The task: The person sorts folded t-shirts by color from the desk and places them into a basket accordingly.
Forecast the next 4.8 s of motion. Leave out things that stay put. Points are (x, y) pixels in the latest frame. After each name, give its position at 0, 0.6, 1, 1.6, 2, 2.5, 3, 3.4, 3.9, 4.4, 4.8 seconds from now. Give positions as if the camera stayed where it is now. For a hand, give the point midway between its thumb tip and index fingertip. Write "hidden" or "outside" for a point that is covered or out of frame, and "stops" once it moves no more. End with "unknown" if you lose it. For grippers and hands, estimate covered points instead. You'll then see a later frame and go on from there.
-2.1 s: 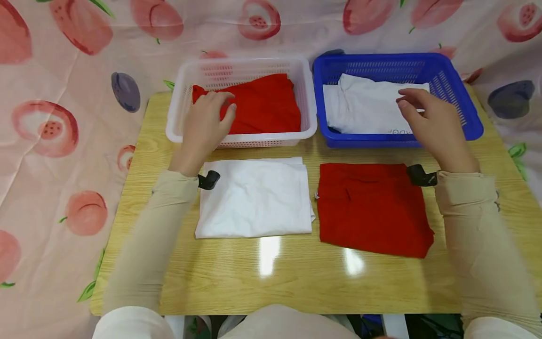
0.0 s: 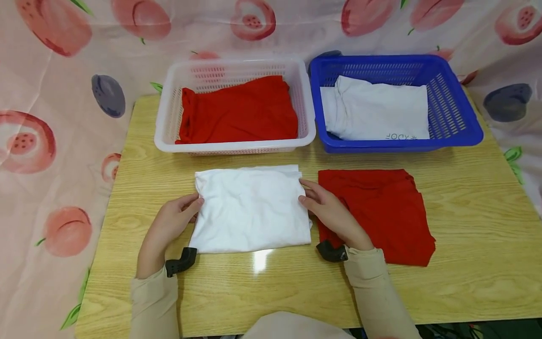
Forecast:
folded white t-shirt: (251, 209) (245, 202) stops
left hand: (204, 196) (201, 188) (204, 186) (207, 184) (195, 180) (204, 185) (203, 186) (200, 185) (205, 187) (212, 198) (206, 196)
right hand: (300, 188) (293, 184) (303, 178) (284, 192) (281, 199) (290, 195) (299, 186) (292, 189) (292, 190) (287, 195) (288, 196)

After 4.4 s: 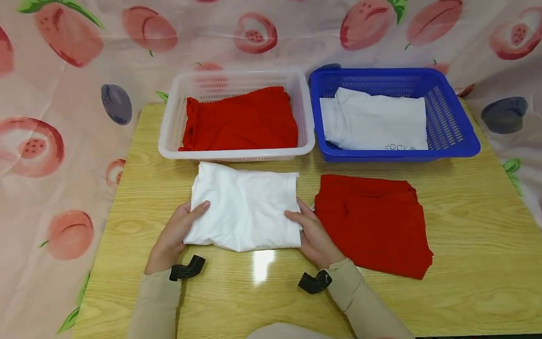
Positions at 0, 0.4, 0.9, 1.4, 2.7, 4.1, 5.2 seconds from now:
folded white t-shirt: (245, 208) (245, 206) (243, 206) (242, 207) (250, 203) (253, 200) (270, 167)
left hand: (212, 204) (207, 201) (201, 197) (199, 198) (200, 198) (206, 197) (217, 167)
right hand: (286, 202) (287, 203) (288, 204) (286, 206) (297, 198) (299, 195) (325, 160)

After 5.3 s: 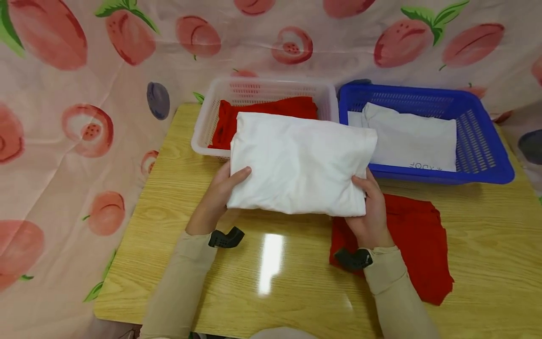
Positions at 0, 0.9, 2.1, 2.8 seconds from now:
folded white t-shirt: (302, 166) (328, 139) (366, 141) (368, 141)
left hand: (252, 163) (277, 141) (305, 137) (306, 136)
right hand: (355, 164) (381, 139) (422, 138) (424, 140)

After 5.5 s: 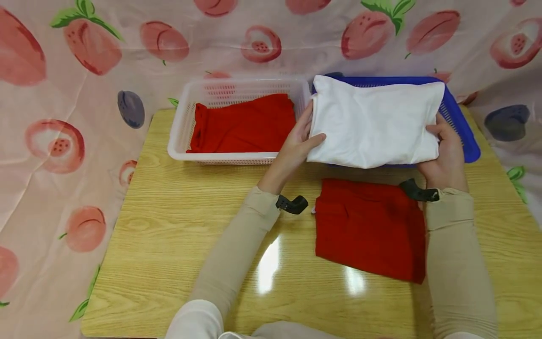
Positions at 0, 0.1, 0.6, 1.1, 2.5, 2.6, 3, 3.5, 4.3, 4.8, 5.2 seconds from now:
folded white t-shirt: hidden (378, 122) (384, 118) (386, 114) (382, 117) (381, 118) (382, 119) (382, 121) (381, 123) stops

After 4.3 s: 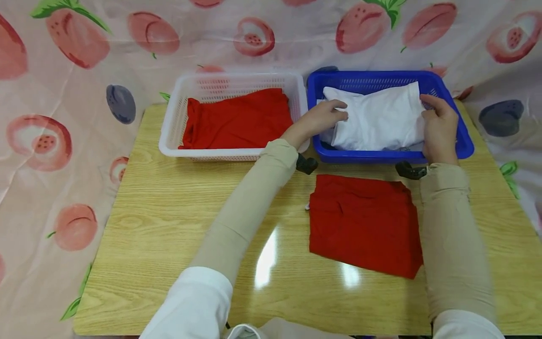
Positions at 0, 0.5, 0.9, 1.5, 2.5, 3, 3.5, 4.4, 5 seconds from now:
left hand: (349, 110) (353, 112) (354, 111) (355, 111) (352, 154) (330, 180) (312, 184) (300, 189) (302, 189)
right hand: (424, 102) (424, 102) (424, 102) (425, 100) (403, 118) (410, 150) (418, 174) (414, 182) (403, 188)

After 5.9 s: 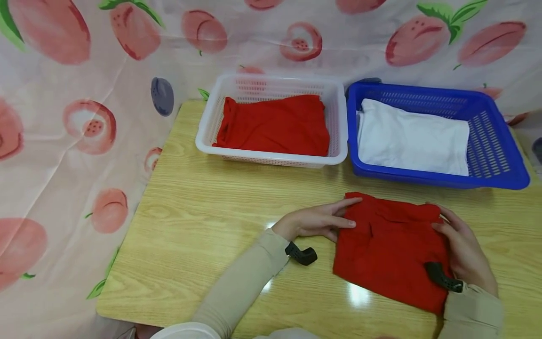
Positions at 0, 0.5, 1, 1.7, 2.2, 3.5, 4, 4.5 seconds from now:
folded red t-shirt: (392, 250) (385, 240) (384, 243) (385, 241) (384, 242) (372, 226) stops
left hand: (359, 211) (352, 197) (356, 220) (360, 223) (360, 221) (344, 188) stops
right hand: (433, 213) (432, 208) (433, 207) (435, 205) (433, 205) (411, 216) stops

